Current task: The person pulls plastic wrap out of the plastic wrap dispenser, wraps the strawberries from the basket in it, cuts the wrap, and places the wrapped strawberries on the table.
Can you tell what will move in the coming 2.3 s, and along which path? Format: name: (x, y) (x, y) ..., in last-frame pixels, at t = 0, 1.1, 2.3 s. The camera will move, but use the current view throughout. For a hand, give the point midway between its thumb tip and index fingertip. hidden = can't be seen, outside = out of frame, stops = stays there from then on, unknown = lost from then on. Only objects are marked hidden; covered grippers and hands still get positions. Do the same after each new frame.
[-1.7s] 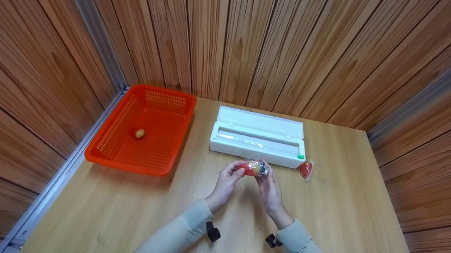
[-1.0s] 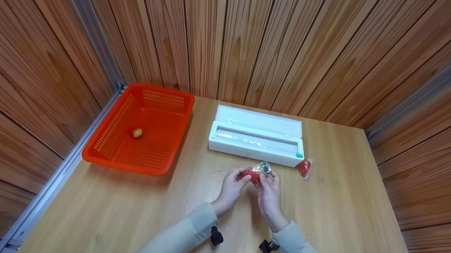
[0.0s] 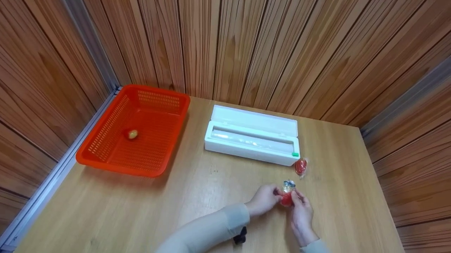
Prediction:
wrapped strawberry with green stem: (287, 195) (313, 187) hidden
left hand: (287, 197) (317, 187) unknown
right hand: (297, 188) (320, 185) unknown

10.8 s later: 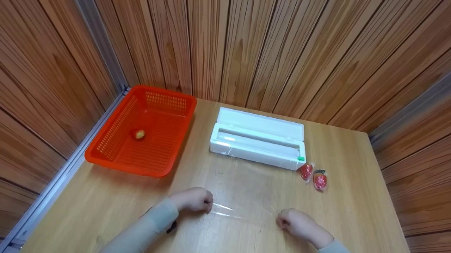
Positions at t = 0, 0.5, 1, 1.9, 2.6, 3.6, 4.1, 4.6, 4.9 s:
left hand: (213, 210) (210, 212) (209, 215) (214, 209) (218, 199) (212, 208) (205, 210) (199, 185) unknown
right hand: (284, 226) (281, 229) (282, 228) (284, 230) (276, 214) (281, 219) (306, 162) (299, 157) unknown

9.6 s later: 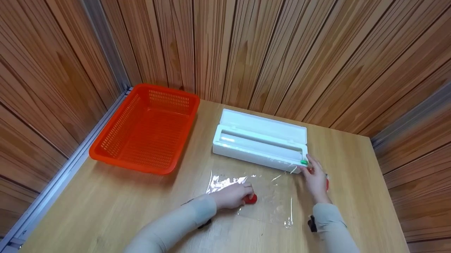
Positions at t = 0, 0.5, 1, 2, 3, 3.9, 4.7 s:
red and yellow strawberry: (249, 199) (249, 199) (250, 199) (250, 200) (248, 196) (249, 192) (249, 186)
clear plastic wrap sheet: (255, 193) (254, 191) (254, 187) (256, 182) (258, 178) (258, 177) (257, 174)
left hand: (251, 201) (250, 201) (251, 201) (256, 200) (254, 191) (249, 191) (247, 181)
right hand: (306, 161) (268, 213) (262, 209) (272, 190) (253, 199) (253, 194) (253, 183)

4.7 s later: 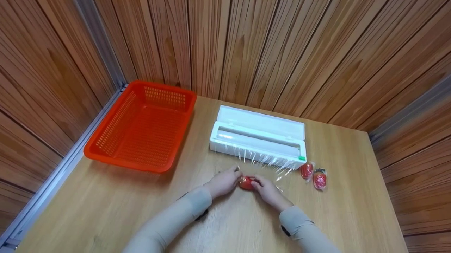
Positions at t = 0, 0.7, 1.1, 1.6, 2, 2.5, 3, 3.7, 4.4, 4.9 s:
red and yellow strawberry: (247, 183) (247, 182) (247, 182) (251, 183) (250, 182) (250, 182) (251, 180) (250, 177) (252, 172) (252, 170)
left hand: (245, 178) (222, 174) (219, 164) (255, 180) (254, 180) (253, 180) (253, 178) (253, 174) (255, 170) (255, 168)
right hand: (251, 180) (252, 179) (252, 178) (253, 178) (264, 181) (284, 194) (292, 187) (275, 183) (272, 178) (279, 180)

